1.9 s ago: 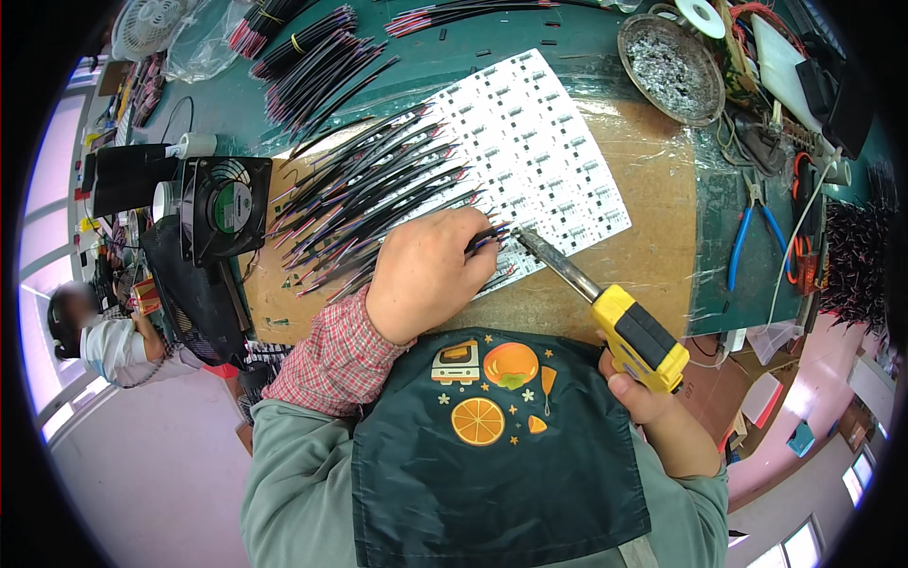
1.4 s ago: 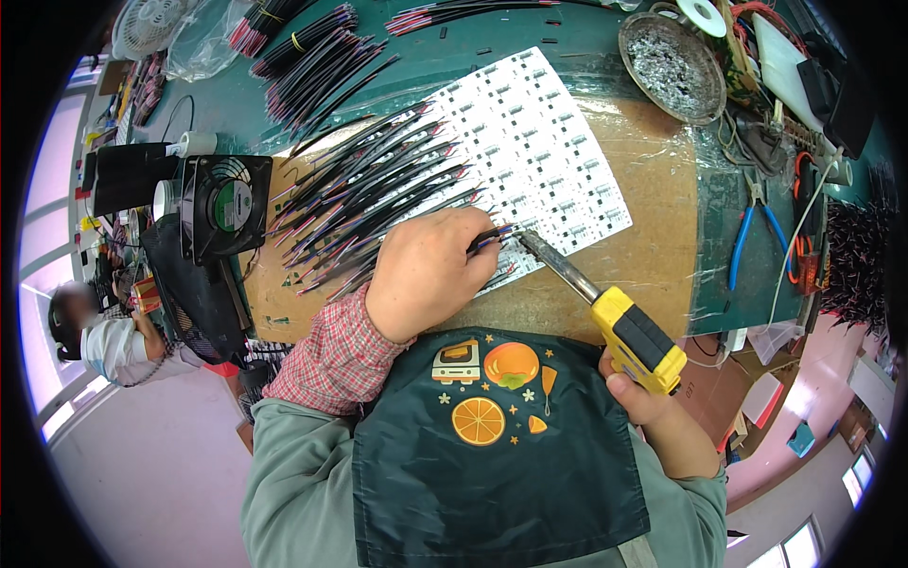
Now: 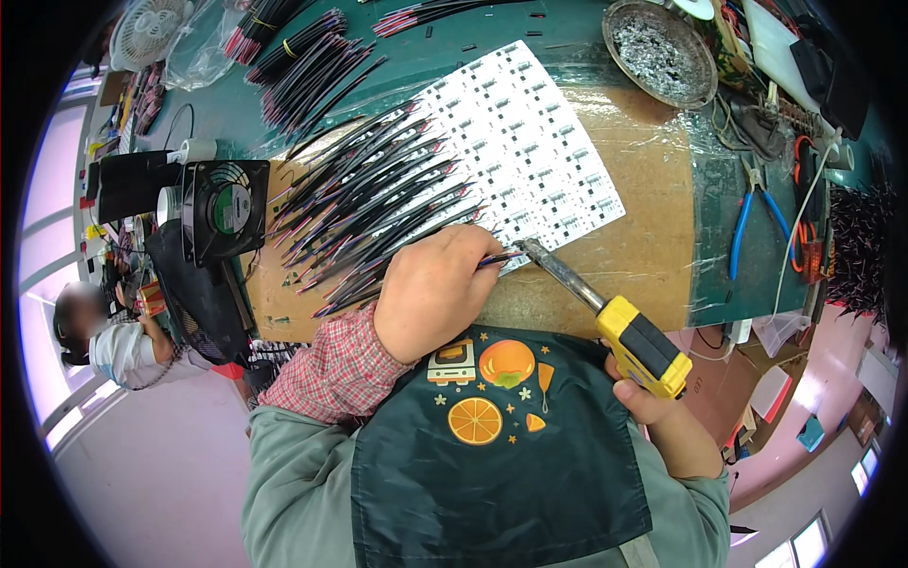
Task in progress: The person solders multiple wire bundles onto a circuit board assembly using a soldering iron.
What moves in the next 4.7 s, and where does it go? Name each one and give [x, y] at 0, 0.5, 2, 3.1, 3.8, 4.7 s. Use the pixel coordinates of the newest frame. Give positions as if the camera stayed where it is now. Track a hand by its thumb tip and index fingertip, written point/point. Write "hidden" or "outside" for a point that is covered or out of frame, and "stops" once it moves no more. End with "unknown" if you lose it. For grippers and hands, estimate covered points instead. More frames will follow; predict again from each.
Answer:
yellow soldering gun: [621, 324] [618, 322] [618, 328] [691, 237] [681, 235] [676, 231]
bunch of black wires with red tips: [443, 9] [443, 9] [443, 9] [443, 9] outside outside
black sleeved wire: [488, 260] [491, 259] [489, 259] [433, 293] stops
left hand: [490, 263]/[488, 254] [491, 263]/[490, 253] [493, 263]/[489, 255] [343, 81]/[330, 83] [465, 11]/outside outside
right hand: [608, 386]/[614, 364] [605, 387]/[612, 360] [606, 388]/[610, 364] [674, 310]/[658, 245] [661, 311]/[649, 247] [655, 309]/[645, 245]

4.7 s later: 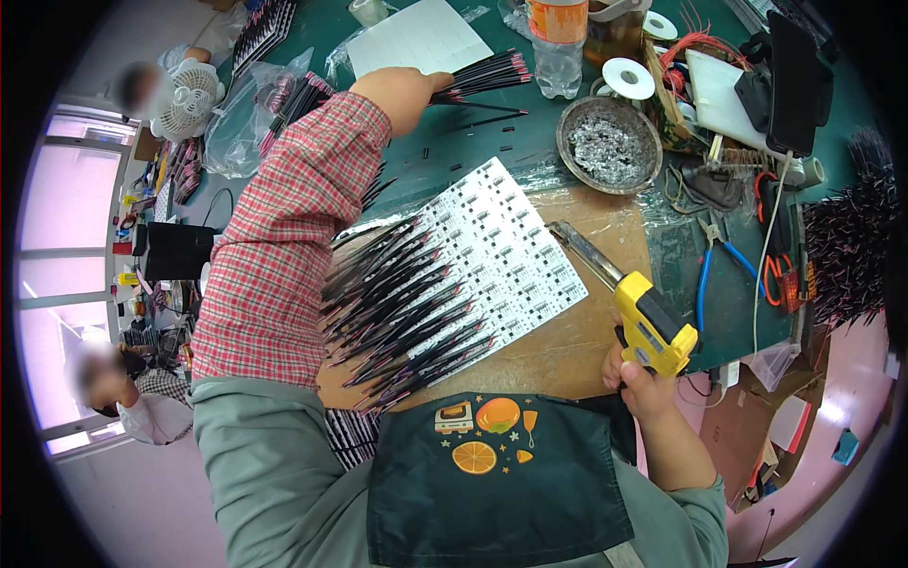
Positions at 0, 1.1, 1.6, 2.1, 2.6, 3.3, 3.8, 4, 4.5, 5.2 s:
yellow soldering gun: [638, 300] [634, 296] [636, 296] [641, 300] [633, 281] [552, 227] [539, 227] [533, 226] [547, 227] [541, 229]
bunch of black wires with red tips: [433, 97] [386, 112] [415, 130] [412, 158] [409, 201] stops
left hand: [407, 103]/[449, 79] [352, 112]/[368, 104] [399, 112]/[392, 113] [418, 168]/[405, 161] [428, 217]/[418, 206] [436, 211]/[425, 209] stops
right hand: [621, 369]/[617, 315] [615, 365]/[618, 318] [618, 365]/[618, 317] [624, 367]/[619, 315] [619, 354]/[624, 303] [546, 296]/[549, 257] [540, 292]/[541, 263] [538, 292]/[538, 269] [545, 292]/[547, 258] [543, 292]/[544, 267]

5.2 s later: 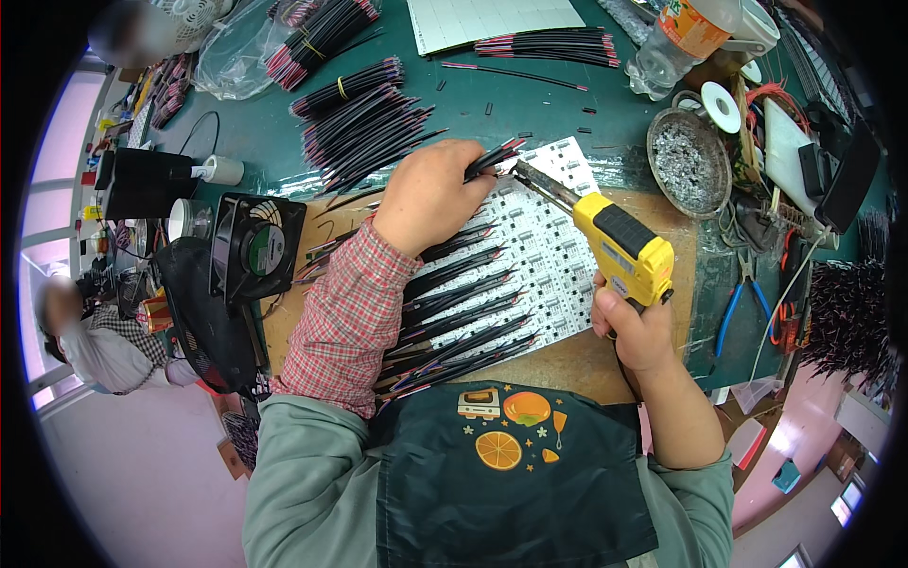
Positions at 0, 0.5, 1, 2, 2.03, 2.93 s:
yellow soldering gun: [606, 227] [612, 234] [607, 231] [611, 236] [612, 236] [632, 264]
right hand: [600, 296]/[595, 266] [603, 304]/[598, 264] [599, 302]/[594, 265] [601, 303]/[597, 271] [602, 304]/[598, 268] [615, 334]/[611, 285]

